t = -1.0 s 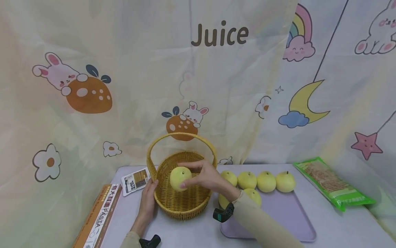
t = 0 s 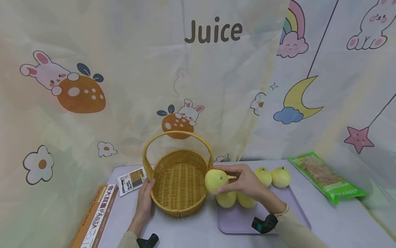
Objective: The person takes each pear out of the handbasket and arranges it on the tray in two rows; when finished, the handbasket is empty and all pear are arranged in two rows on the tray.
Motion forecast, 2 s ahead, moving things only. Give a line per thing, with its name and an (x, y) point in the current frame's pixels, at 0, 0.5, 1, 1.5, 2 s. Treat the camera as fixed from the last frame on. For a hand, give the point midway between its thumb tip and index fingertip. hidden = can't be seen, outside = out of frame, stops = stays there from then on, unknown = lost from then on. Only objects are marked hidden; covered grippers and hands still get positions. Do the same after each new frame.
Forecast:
yellow pear: (216, 181) (246, 175) (263, 180) (268, 188) (269, 192)
right hand: (217, 179) (249, 172) (265, 178) (271, 184) (271, 190)

